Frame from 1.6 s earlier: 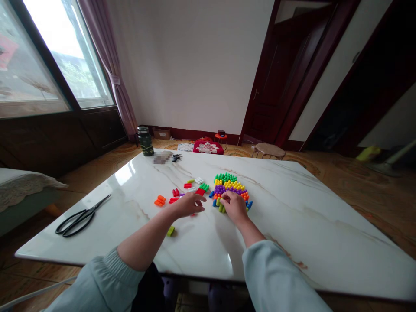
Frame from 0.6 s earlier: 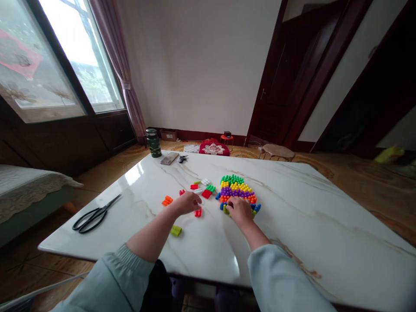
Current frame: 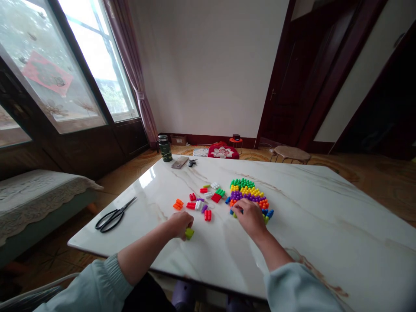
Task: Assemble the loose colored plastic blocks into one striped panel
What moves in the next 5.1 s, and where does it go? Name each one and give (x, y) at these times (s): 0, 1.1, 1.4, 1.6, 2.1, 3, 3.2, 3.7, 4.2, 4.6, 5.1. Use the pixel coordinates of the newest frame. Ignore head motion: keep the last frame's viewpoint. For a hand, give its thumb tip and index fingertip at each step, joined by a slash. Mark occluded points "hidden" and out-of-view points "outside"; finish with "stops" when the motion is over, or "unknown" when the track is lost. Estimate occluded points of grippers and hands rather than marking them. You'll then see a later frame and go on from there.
olive green block: (189, 233) (221, 240) (219, 242) (220, 236) (237, 212) hidden hidden hidden hidden hidden hidden
olive green block: (207, 186) hidden hidden (210, 183) (215, 188) (230, 201) (230, 202) (230, 202) (229, 209) (228, 216) (222, 213)
left hand: (185, 242)/(188, 231) (207, 191)/(210, 192) (207, 191)/(210, 191) (209, 188)/(212, 185) (233, 206)/(229, 209) (234, 200)/(226, 201) (234, 201)/(226, 201) (234, 201)/(226, 202) (236, 214)/(234, 212) (233, 219)/(235, 214) (234, 222)/(227, 218)
right hand: (235, 206)/(236, 211) (229, 245)/(224, 241) (226, 246)/(221, 242) (227, 239)/(222, 236) (231, 215)/(232, 217) (250, 213)/(246, 211) (251, 214)/(248, 212) (247, 216)/(245, 214) (235, 207)/(232, 202) (246, 218)/(241, 216) (254, 217)/(249, 214)

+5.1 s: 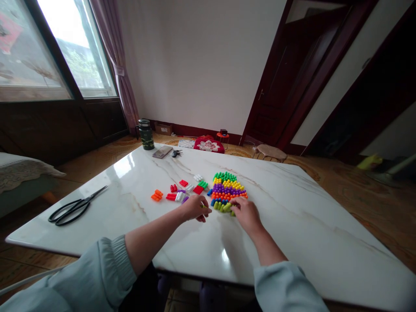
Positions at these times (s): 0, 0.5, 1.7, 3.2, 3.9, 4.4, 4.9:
olive green block: (202, 205) (203, 205) (216, 201) (205, 208) (211, 207) (216, 206) (216, 206)
left hand: (214, 213)/(208, 209) (211, 210)/(208, 211) (218, 194)/(217, 205) (202, 207)/(206, 204) (211, 211)/(211, 205) (213, 224)/(214, 217) (214, 225)/(217, 217)
right hand: (233, 208)/(229, 206) (235, 210)/(231, 208) (218, 199)/(217, 195) (228, 209)/(227, 207) (230, 207)/(230, 206) (237, 228)/(235, 230) (233, 225)/(230, 222)

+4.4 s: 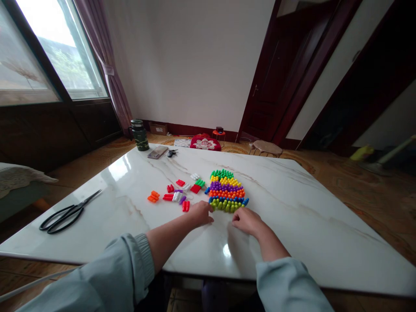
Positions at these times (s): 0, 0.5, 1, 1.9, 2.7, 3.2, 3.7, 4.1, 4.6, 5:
orange block: (153, 197) (153, 197) (153, 197) (153, 197) (153, 197) (153, 197) (162, 201) (168, 203) stops
red block: (168, 197) (168, 197) (168, 197) (171, 198) (179, 209) (185, 216) stops
left hand: (211, 222)/(213, 215) (213, 223)/(215, 215) (202, 212)/(204, 209) (169, 201)/(171, 197) (190, 211)/(191, 200) (191, 208)/(193, 199) (166, 191)/(166, 183) (170, 189)/(167, 193) (172, 191)/(172, 189) (173, 205)/(170, 202)
right hand: (236, 224)/(233, 226) (231, 222)/(228, 219) (224, 227)/(221, 221) (221, 229)/(217, 222) (219, 230)/(217, 224) (218, 231)/(215, 225) stops

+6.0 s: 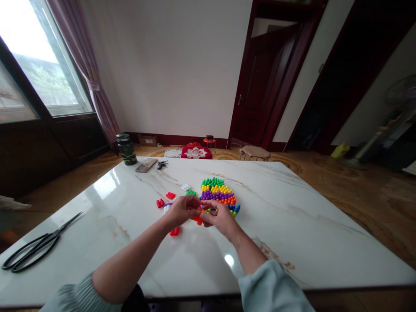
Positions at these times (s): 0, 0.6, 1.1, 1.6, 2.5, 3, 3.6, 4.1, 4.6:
orange block: (200, 213) (204, 214) (245, 199) (237, 203) (237, 202) (236, 202) (236, 202) (236, 202) hidden
red block: (175, 231) (175, 231) (175, 231) (175, 231) (175, 231) (175, 231) (175, 231) (182, 224) (183, 224)
red block: (161, 203) (161, 203) (161, 203) (161, 203) (160, 204) (160, 211) (160, 220) (182, 214) (176, 216)
red block: (170, 196) (170, 196) (170, 196) (170, 196) (170, 196) (171, 196) (178, 205) (184, 214) (182, 216)
left hand: (199, 213)/(201, 207) (202, 208)/(207, 204) (204, 206)/(206, 203) (204, 206)/(205, 203) (158, 207)/(163, 203) (161, 209)/(176, 197) (156, 228)/(160, 223) (182, 213)/(183, 209) (192, 198)/(195, 190)
right hand: (199, 215)/(200, 204) (203, 204)/(203, 205) (240, 197)/(244, 195) (237, 196)/(239, 200) (223, 193)/(223, 194) (199, 214)/(196, 218) (199, 223)/(197, 225) (189, 248)/(185, 234) (187, 265)/(186, 252)

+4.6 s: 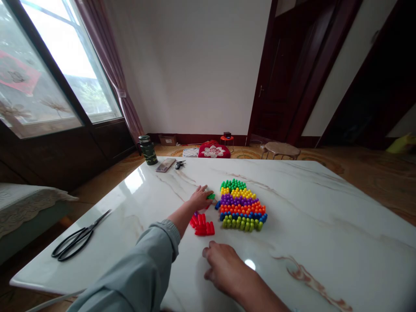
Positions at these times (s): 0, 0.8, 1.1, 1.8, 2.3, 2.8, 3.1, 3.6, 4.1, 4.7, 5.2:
blue block: (218, 205) (219, 204) (213, 199) (223, 221) (242, 213) (268, 206) (273, 211) (268, 223) (266, 222) stops
left hand: (211, 201)/(213, 192) (217, 208)/(219, 204) (212, 203)/(215, 200) (225, 221)/(223, 223) (209, 247)/(211, 242) (210, 248)/(213, 240) (210, 248)/(214, 239) (211, 251)/(214, 241) (178, 212)/(184, 209) (185, 218)/(192, 206) (188, 221)/(190, 213)
right hand: (207, 280)/(205, 263) (204, 291)/(203, 269) (213, 263)/(213, 249) (220, 218)/(219, 215) (245, 208)/(246, 206) (273, 205)/(273, 202) (278, 210)/(274, 205) (272, 221)/(269, 218) (268, 217)/(268, 215) (224, 230)/(220, 233) (222, 236)/(218, 239)

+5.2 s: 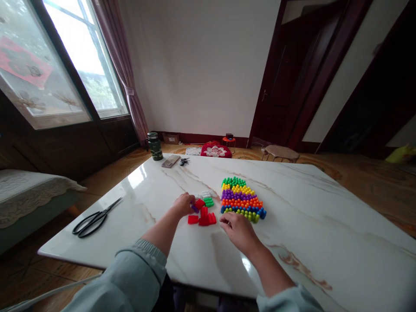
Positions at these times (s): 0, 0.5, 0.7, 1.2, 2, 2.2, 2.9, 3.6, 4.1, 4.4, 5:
purple block: (194, 208) (195, 208) (195, 207) (194, 204) (221, 208) (223, 207) (262, 194) (258, 197) hidden hidden hidden
purple block: hidden hidden hidden (194, 203) (218, 207) (219, 207) (218, 206) (219, 206) (217, 202) (224, 203) (220, 204)
left hand: (192, 212)/(194, 205) (193, 214)/(196, 208) (192, 211)/(195, 208) (194, 208)/(196, 205) (219, 215)/(221, 210) (222, 215)/(221, 208) (216, 206)/(220, 205) (216, 206)/(220, 205) (217, 203)/(217, 200) (225, 203)/(222, 201) (223, 206)/(222, 204)
right hand: (223, 223)/(219, 226) (223, 226)/(219, 226) (223, 226)/(219, 227) (221, 227)/(217, 227) (221, 209)/(223, 205) (222, 208)/(223, 206) (266, 193)/(264, 190) (263, 200)/(258, 197) (256, 192)/(257, 189) (223, 203)/(226, 200) (220, 220)/(222, 230)

